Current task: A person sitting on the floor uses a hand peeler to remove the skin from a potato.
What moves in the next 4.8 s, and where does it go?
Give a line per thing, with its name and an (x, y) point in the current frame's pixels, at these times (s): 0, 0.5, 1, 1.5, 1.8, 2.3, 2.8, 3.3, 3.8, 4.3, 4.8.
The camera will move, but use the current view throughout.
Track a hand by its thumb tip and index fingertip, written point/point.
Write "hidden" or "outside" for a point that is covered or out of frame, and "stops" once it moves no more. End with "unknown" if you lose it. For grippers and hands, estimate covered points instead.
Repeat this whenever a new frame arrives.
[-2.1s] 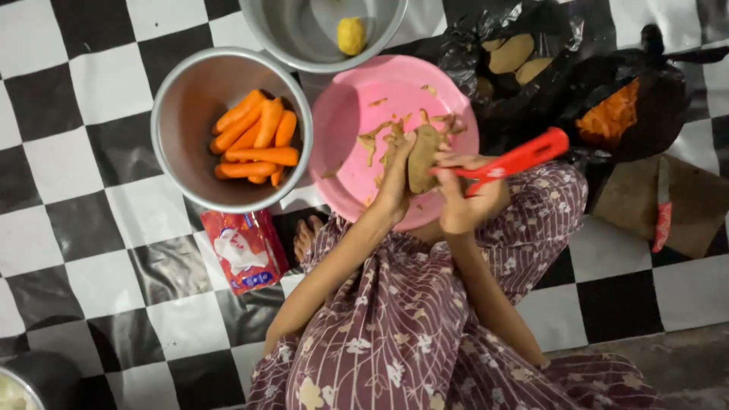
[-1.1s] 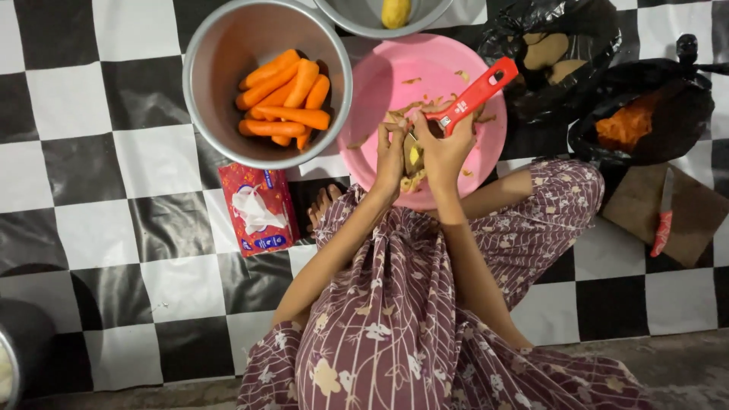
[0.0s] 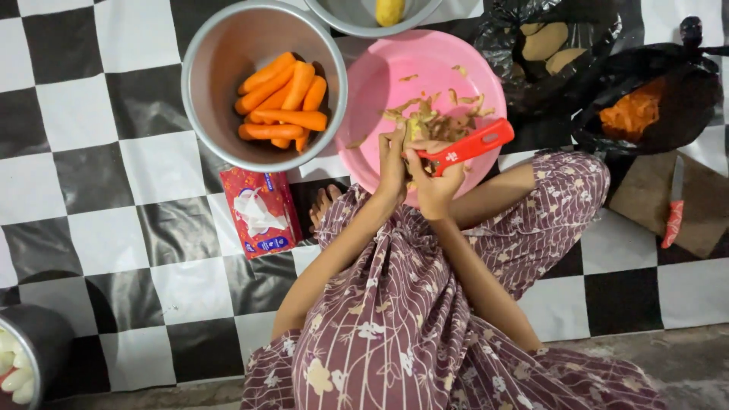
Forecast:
oval potato: (416, 137) (431, 169) (411, 161) (409, 141) (418, 159) (413, 155) (410, 139) (424, 158) (402, 142) (411, 155) (417, 155)
red hand peeler: (465, 148) (481, 76) (462, 99) (462, 143) (492, 107) (496, 73) (458, 140) (489, 72) (465, 140) (469, 90) (505, 106)
left hand: (400, 123)/(401, 136) (434, 141)/(428, 142) (398, 122)/(400, 134) (401, 116)/(415, 134) (412, 131)/(415, 141) (401, 132)/(418, 123) (391, 121)/(415, 138) (398, 136)/(407, 140) (393, 131)/(402, 138) (398, 135)/(403, 144) (405, 124)/(426, 141)
right hand: (397, 145)/(425, 147) (434, 97)/(451, 94) (402, 132)/(416, 123) (398, 151)/(418, 154) (420, 114)/(446, 115) (452, 94)/(467, 88) (397, 150)/(416, 150) (432, 69)/(460, 66) (407, 136)/(433, 133) (417, 105)/(435, 104) (450, 111)/(464, 115)

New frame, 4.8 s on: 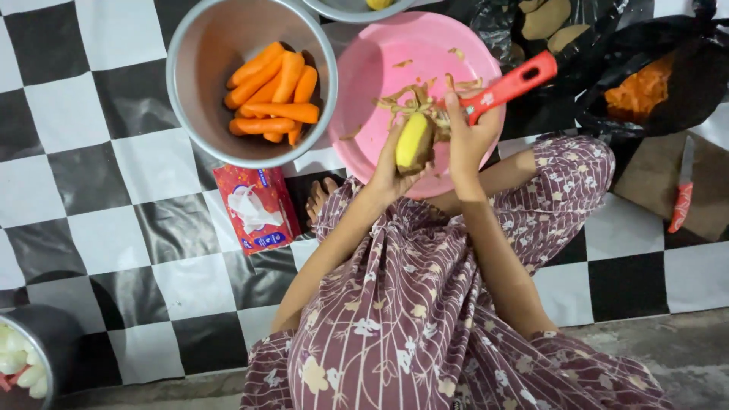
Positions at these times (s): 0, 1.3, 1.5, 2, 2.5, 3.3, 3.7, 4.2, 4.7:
oval potato: (415, 143) (413, 139) (420, 141) (415, 140) (414, 141) (419, 133) (417, 122) (413, 113) (428, 130)
red hand peeler: (503, 89) (474, 136) (503, 122) (489, 100) (517, 54) (474, 65) (522, 67) (472, 103) (498, 51)
left hand: (401, 112)/(423, 129) (399, 114)/(420, 124) (403, 115)/(423, 126) (407, 110)/(418, 117) (401, 115)/(431, 124) (401, 112)/(416, 110) (395, 104)/(413, 92) (394, 95)/(416, 84) (409, 102)/(424, 96)
right hand: (447, 96)/(462, 100) (409, 131)/(427, 139) (441, 114)/(457, 125) (417, 106)/(443, 103) (463, 68)/(474, 69) (424, 85)/(438, 80) (467, 77)/(481, 75) (408, 123)/(420, 119) (462, 55)/(476, 54)

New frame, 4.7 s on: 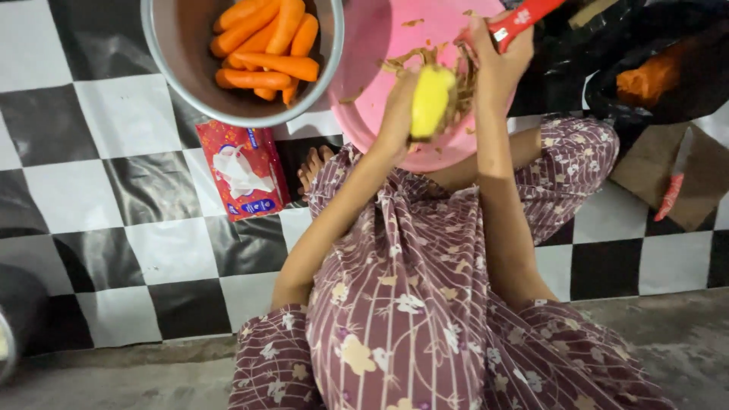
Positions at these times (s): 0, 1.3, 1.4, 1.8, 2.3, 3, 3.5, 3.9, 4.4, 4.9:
oval potato: (432, 102) (412, 87) (415, 88) (418, 90) (419, 81) (420, 93) (449, 120) (421, 84) (440, 87) (444, 112)
red hand peeler: (517, 22) (518, 53) (497, 61) (508, 83) (495, 72) (500, 47) (548, 20) (533, 53) (520, 92) (574, 10)
left hand: (416, 70)/(430, 66) (392, 65)/(406, 54) (394, 64)/(407, 55) (396, 65)/(403, 57) (398, 60)/(404, 50) (398, 65)/(416, 63) (438, 82)/(446, 71) (402, 47)/(444, 65) (434, 56)/(441, 49) (435, 76)/(452, 76)
right hand: (479, 22)/(493, 23) (464, 70)/(481, 67) (457, 78)/(474, 74) (440, 101)/(456, 96) (427, 82)/(445, 75) (443, 64)/(458, 58) (512, 14)/(517, 18) (474, 65)/(489, 59) (446, 86)/(468, 82) (520, 4)/(532, 7)

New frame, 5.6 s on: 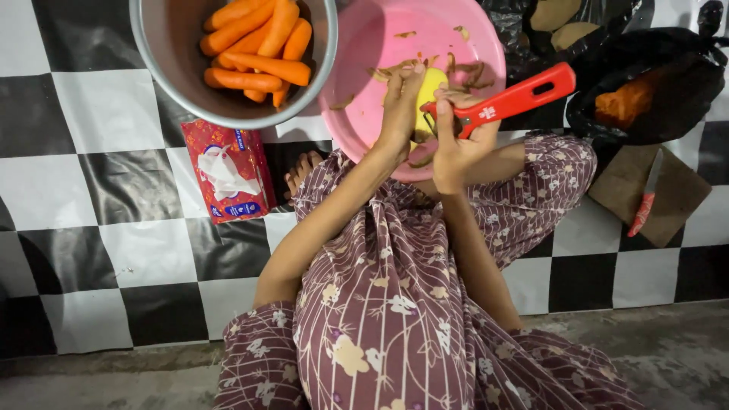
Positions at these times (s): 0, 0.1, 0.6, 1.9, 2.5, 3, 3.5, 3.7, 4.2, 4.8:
oval potato: (428, 102) (430, 106) (426, 110) (425, 118) (427, 123) (431, 133) (419, 115) (417, 112) (420, 119) (423, 123)
red hand peeler: (503, 104) (519, 95) (551, 90) (539, 79) (511, 85) (536, 40) (502, 96) (481, 117) (495, 94) (508, 98)
left hand: (418, 69)/(425, 79) (424, 70)/(427, 88) (420, 80)/(428, 86) (423, 78)/(438, 98) (422, 89)/(425, 98) (429, 104)/(433, 98) (414, 86)/(429, 99) (407, 81)/(419, 91) (413, 89)/(419, 90) (416, 89)/(443, 115)
right hand: (442, 103)/(458, 101) (458, 87)/(476, 87) (495, 81)/(507, 81) (474, 73)/(492, 82) (452, 87)/(492, 67) (490, 46)/(502, 45) (450, 98)/(478, 88) (424, 118)/(438, 123) (439, 88)/(470, 84) (454, 99)/(468, 89)

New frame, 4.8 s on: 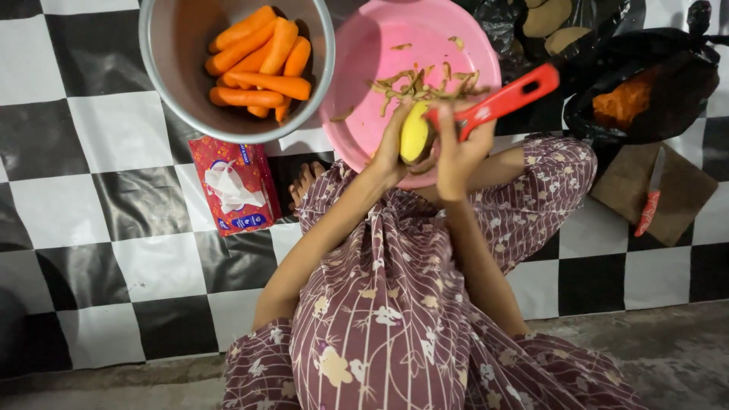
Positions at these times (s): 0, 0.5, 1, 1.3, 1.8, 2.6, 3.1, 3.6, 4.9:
oval potato: (417, 132) (417, 138) (416, 135) (402, 125) (408, 119) (419, 145) (411, 131) (419, 138) (418, 139)
red hand peeler: (497, 105) (490, 103) (532, 89) (470, 126) (469, 123) (488, 77) (501, 87) (488, 70) (480, 56)
left hand: (408, 99)/(437, 123) (413, 109)/(423, 116) (406, 101)/(426, 109) (384, 97)/(411, 113) (390, 95)/(416, 108) (409, 116)/(426, 115) (389, 99)/(416, 97) (406, 114)/(416, 109) (408, 111)/(417, 103)
right hand: (444, 108)/(457, 98) (440, 106)/(449, 105) (487, 86)/(495, 89) (415, 130)/(428, 137) (418, 128)/(431, 133) (441, 80)/(454, 83) (453, 92)/(464, 85) (442, 78)/(454, 78) (441, 71)/(452, 62)

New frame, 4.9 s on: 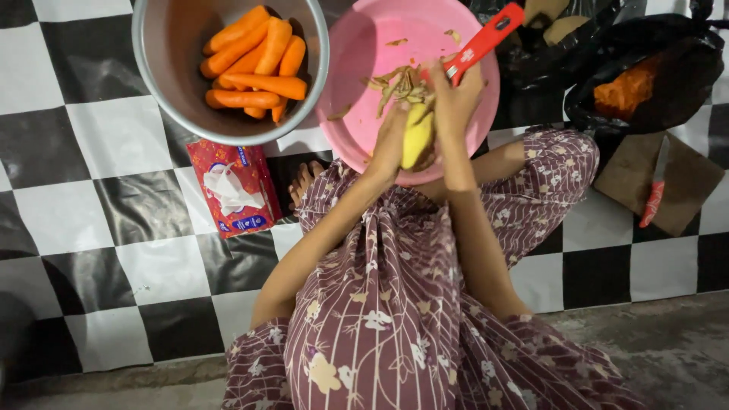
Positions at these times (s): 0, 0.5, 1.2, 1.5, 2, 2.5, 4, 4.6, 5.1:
oval potato: (417, 136) (408, 124) (407, 119) (403, 112) (412, 119) (430, 137) (411, 112) (420, 138) (402, 120)
red hand peeler: (476, 48) (478, 81) (519, 71) (463, 124) (491, 70) (526, 53) (498, 94) (516, 39) (478, 96)
left hand: (404, 108)/(415, 99) (386, 92)/(413, 95) (378, 84)/(409, 94) (381, 81)/(414, 93) (391, 85)/(403, 87) (417, 99)/(437, 95) (395, 73)/(407, 75) (410, 98)/(425, 99) (375, 81)/(406, 92)
right hand: (437, 66)/(448, 55) (431, 92)/(442, 86) (457, 69)/(476, 75) (402, 135)/(421, 136) (439, 71)/(451, 83) (484, 59)/(494, 62) (429, 98)/(444, 102) (453, 48)/(467, 51) (417, 117)/(430, 118)

